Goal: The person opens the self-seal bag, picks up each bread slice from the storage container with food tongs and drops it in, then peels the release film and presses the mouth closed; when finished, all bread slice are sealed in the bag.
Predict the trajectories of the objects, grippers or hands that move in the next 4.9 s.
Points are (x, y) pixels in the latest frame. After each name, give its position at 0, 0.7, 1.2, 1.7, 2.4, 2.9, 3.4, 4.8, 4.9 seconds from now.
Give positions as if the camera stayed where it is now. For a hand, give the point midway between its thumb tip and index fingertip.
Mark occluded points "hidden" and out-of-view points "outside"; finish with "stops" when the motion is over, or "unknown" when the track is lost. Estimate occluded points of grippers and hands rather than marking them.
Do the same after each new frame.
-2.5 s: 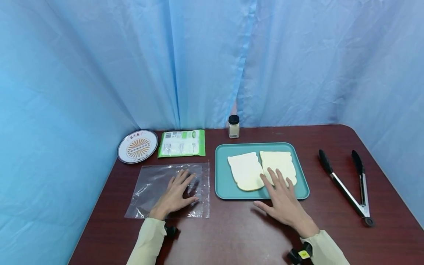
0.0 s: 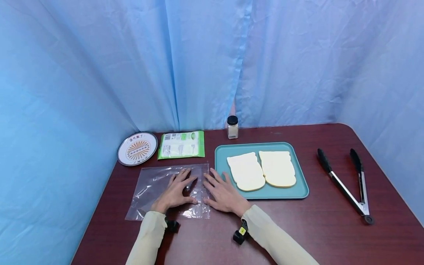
left hand: (201, 188) (200, 187) (197, 185) (196, 184) (194, 183) (192, 181) stops

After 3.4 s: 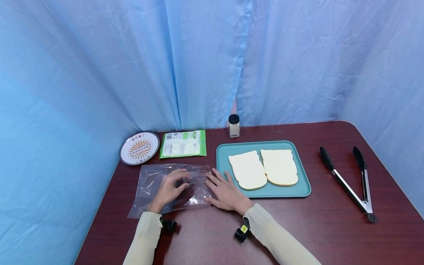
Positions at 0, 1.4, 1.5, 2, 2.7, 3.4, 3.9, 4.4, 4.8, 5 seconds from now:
right hand: (208, 188) (208, 188) (208, 188) (213, 185) (234, 184) (261, 183) (286, 181) (313, 178) (335, 178) (341, 179)

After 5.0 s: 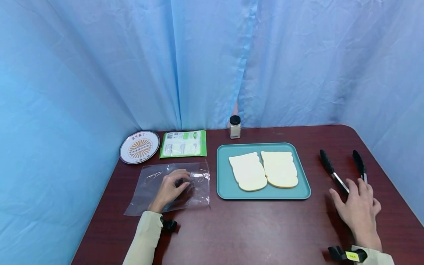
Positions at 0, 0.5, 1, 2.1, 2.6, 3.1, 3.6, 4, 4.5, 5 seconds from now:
black-tipped metal food tongs: (354, 188) (354, 188) (353, 188) (353, 188) (354, 189) (342, 194) (327, 201) (321, 206) (317, 210) (310, 211)
right hand: (341, 182) (349, 182) (354, 182) (353, 180) (356, 180) (342, 184) (326, 192) (321, 199) (315, 205) (309, 206)

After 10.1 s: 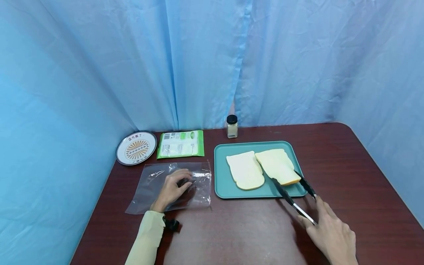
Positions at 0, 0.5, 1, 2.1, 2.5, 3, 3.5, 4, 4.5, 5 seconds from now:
black-tipped metal food tongs: (309, 205) (307, 207) (298, 207) (273, 204) (267, 204) (264, 201) (265, 198) (264, 200) (260, 200) (254, 198)
white bread slice: (278, 166) (268, 168) (254, 172) (228, 183) (222, 187) (220, 185) (221, 183) (220, 186) (216, 189) (212, 189)
right hand: (310, 204) (305, 205) (298, 206) (276, 204) (270, 203) (268, 201) (269, 198) (268, 200) (262, 200) (258, 199)

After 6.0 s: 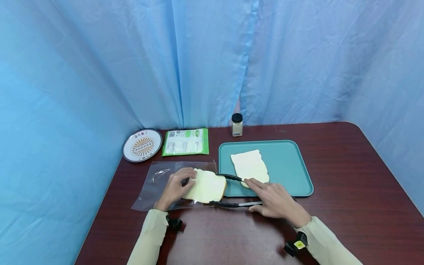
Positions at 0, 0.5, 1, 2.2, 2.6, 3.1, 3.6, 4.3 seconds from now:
black-tipped metal food tongs: (245, 193) (240, 191) (237, 190) (231, 191) (230, 191) (228, 190) (226, 189) (224, 190)
white bread slice: (204, 186) (200, 186) (198, 186) (194, 187) (193, 187) (191, 187) (190, 186) (188, 186)
right hand: (248, 194) (244, 193) (241, 191) (233, 191) (233, 191) (232, 190) (229, 190) (227, 190)

